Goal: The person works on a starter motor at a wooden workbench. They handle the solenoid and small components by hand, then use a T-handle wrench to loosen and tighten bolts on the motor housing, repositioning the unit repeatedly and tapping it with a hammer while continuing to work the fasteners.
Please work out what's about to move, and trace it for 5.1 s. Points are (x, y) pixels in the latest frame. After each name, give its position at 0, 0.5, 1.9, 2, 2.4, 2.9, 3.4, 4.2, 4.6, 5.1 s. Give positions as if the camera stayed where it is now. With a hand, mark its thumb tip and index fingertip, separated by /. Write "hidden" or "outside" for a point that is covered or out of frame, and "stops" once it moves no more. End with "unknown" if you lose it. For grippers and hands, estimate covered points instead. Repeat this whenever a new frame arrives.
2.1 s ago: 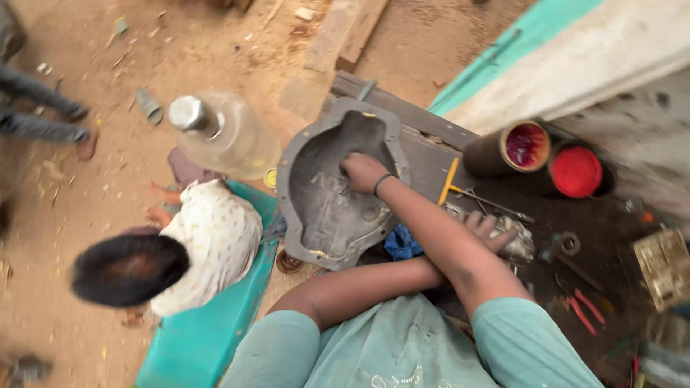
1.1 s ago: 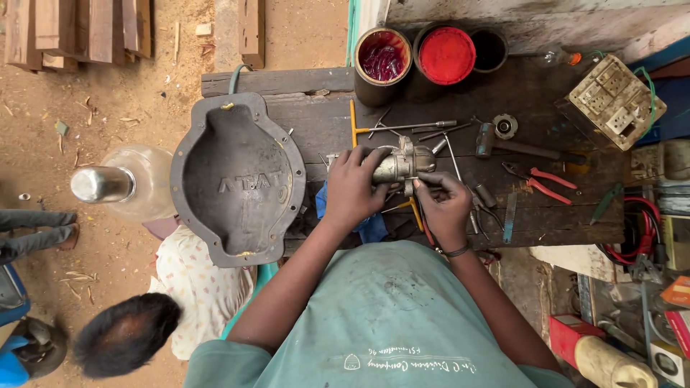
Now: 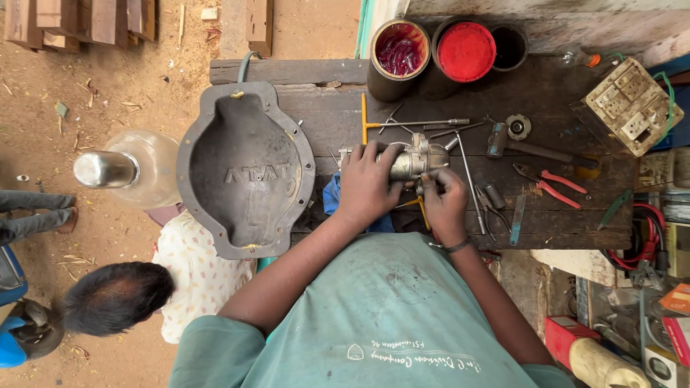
starter motor: (401, 161) (401, 160) (404, 161) (405, 163) (403, 160) (402, 160) (397, 160) (380, 163) stops
long T-handle wrench with dark blue grip: hidden (451, 224) (535, 209) (532, 208) (518, 192) (510, 185) (510, 177) (522, 170) (518, 182) (509, 185)
left hand: (402, 185)/(399, 145) (416, 181)/(406, 144) (422, 176)/(412, 146) (423, 176)/(412, 146) (428, 183)/(412, 146) (427, 184)/(413, 143) (425, 186)/(410, 145) (422, 186)/(434, 164) (422, 183)/(431, 167) (417, 190)/(440, 165)
right hand: (423, 175)/(425, 179) (488, 210)/(485, 216) (547, 215)/(545, 205) (547, 213)/(544, 204) (532, 199)/(526, 190) (517, 190)/(518, 180) (521, 178)/(519, 174) (504, 176)/(502, 172) (548, 178)/(547, 158) (540, 188)/(542, 174)

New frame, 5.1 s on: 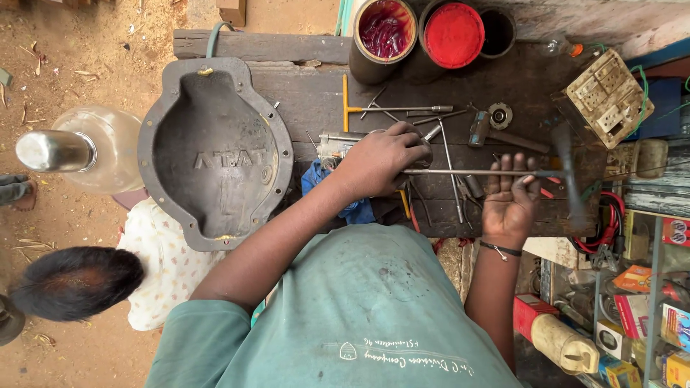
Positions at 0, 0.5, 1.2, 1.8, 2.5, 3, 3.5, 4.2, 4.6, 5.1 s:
starter motor: (369, 152) (371, 152) (381, 153) (382, 158) (384, 160) (385, 158) (373, 153) (374, 151) (375, 149) (385, 147)
long T-handle wrench with dark blue grip: (496, 172) (491, 180) (498, 189) (498, 191) (501, 189) (505, 186) (502, 168) (507, 165) (506, 166) (501, 154)
left hand: (403, 180)/(427, 154) (400, 180)/(428, 148) (375, 164)/(387, 148) (379, 174)/(387, 152) (384, 177)/(393, 146) (407, 190)/(408, 126) (421, 164)/(422, 143) (422, 160)/(423, 149) (427, 163)/(424, 137) (399, 177)/(396, 140)
right hand: (527, 175)/(530, 161) (512, 182)/(517, 177) (516, 186)/(517, 185) (508, 195)/(511, 190) (503, 186)/(496, 180) (508, 179)/(501, 183) (501, 162)/(501, 162) (610, 200)/(574, 155) (587, 169)/(589, 175) (566, 143)/(565, 161)

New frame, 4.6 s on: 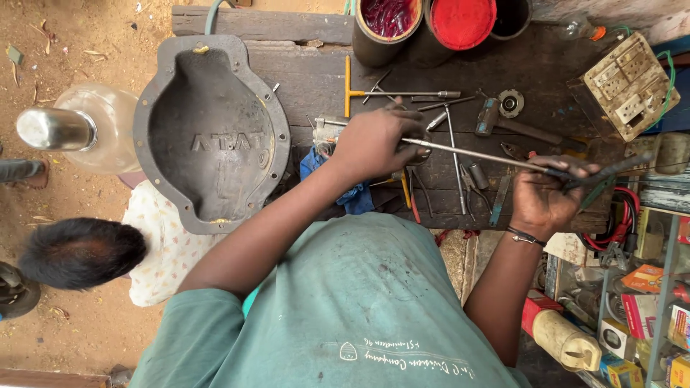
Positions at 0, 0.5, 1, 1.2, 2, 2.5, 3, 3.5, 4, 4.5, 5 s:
starter motor: (369, 139) (380, 137) (384, 132) (386, 132) (383, 137) (379, 132) (379, 136) (381, 145) (378, 144) (379, 145) (386, 143)
long T-handle wrench with dark blue grip: (509, 162) (505, 148) (513, 149) (513, 148) (491, 190) (498, 163) (491, 163) (493, 170) (499, 160) (505, 157) (509, 156)
left hand: (422, 156)/(421, 128) (393, 169)/(391, 129) (392, 155)/(394, 126) (397, 156)/(395, 125) (384, 150)/(393, 131) (376, 149)/(393, 126) (374, 155)/(390, 125) (384, 153)/(390, 133) (382, 162)/(396, 125) (379, 165)/(388, 131) (374, 166)/(384, 128)
right hand: (595, 169)/(596, 175) (575, 139)/(572, 159) (622, 131)/(595, 161) (615, 130)/(587, 158) (543, 204)/(498, 201) (541, 170)/(511, 174) (532, 186)/(514, 166) (550, 182)/(553, 159) (575, 172)/(573, 147) (560, 169)/(562, 157) (562, 170)/(562, 153)

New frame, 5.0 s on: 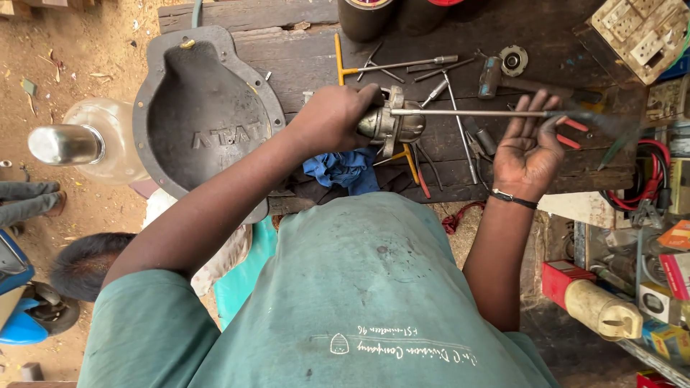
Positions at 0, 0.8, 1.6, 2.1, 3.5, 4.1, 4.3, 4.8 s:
long T-handle wrench with dark blue grip: (505, 113) (490, 152) (485, 157) (483, 154) (475, 154) (473, 149) stops
left hand: (365, 142)/(369, 100) (361, 137)/(371, 101) (364, 134)/(374, 101) (365, 134)/(371, 99) (357, 123)/(368, 107) (366, 128)/(372, 101) (364, 132)/(372, 103) (371, 136)/(368, 103)
right hand: (562, 117)/(560, 100) (543, 160)/(550, 140) (532, 167)/(543, 148) (534, 166)/(539, 154) (517, 156)/(514, 156) (514, 148)/(505, 148) (505, 143)/(504, 140) (491, 138)/(483, 139)

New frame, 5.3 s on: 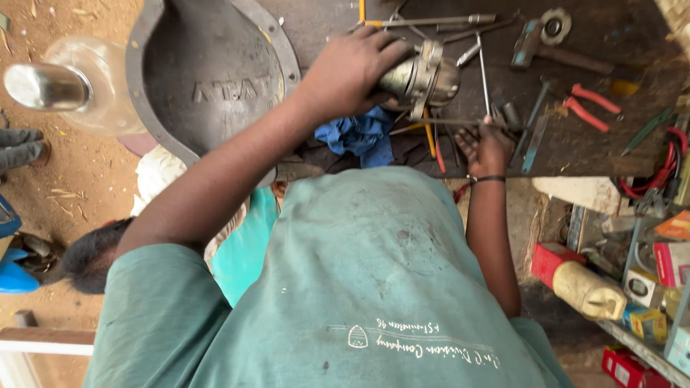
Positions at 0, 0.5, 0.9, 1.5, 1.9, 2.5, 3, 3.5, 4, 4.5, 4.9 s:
starter motor: (397, 77) (398, 77) (400, 72) (402, 66) (396, 63) (387, 88) (381, 84) (386, 83) (387, 81) (387, 78) (395, 81)
long T-handle wrench with dark blue grip: (483, 124) (497, 112) (497, 112) (497, 112) (497, 112) (497, 112) (497, 112) (497, 112) (497, 112) (497, 112) (486, 119)
right hand: (488, 118)/(481, 121) (414, 103)/(428, 98) (420, 97)/(421, 102) (417, 90)/(420, 90) (413, 86)/(428, 77) (407, 89)/(405, 47) (410, 64)/(411, 41) (412, 60)/(412, 48) (411, 59)/(414, 51) (501, 57)/(489, 67) (480, 124)/(477, 122)

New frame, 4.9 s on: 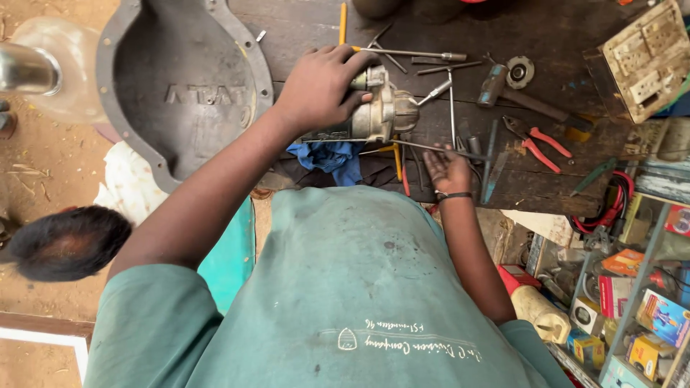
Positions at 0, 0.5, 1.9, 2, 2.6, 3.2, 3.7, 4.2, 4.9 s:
starter motor: (360, 108) (354, 106) (352, 105) (352, 104) (351, 108) (353, 107) (354, 108) (354, 108) (344, 127)
long T-handle wrench with dark blue grip: (447, 151) (491, 90) (457, 72) (465, 75) (458, 80) (449, 77) (447, 83) (450, 86) (529, 204)
left hand: (367, 98)/(371, 57) (365, 97)/(369, 56) (360, 99)/(367, 58) (360, 97)/(366, 55) (361, 101)/(366, 59) (362, 102)/(366, 56) (363, 104)/(369, 54) (361, 105)/(368, 55) (331, 143)/(359, 105)
right hand: (447, 150)/(445, 148) (516, 88)/(515, 85) (505, 69)/(511, 54) (502, 74)/(506, 64) (499, 72)/(495, 71) (474, 78)/(486, 69) (468, 81)/(478, 73) (456, 84)/(462, 76) (519, 186)/(513, 179)

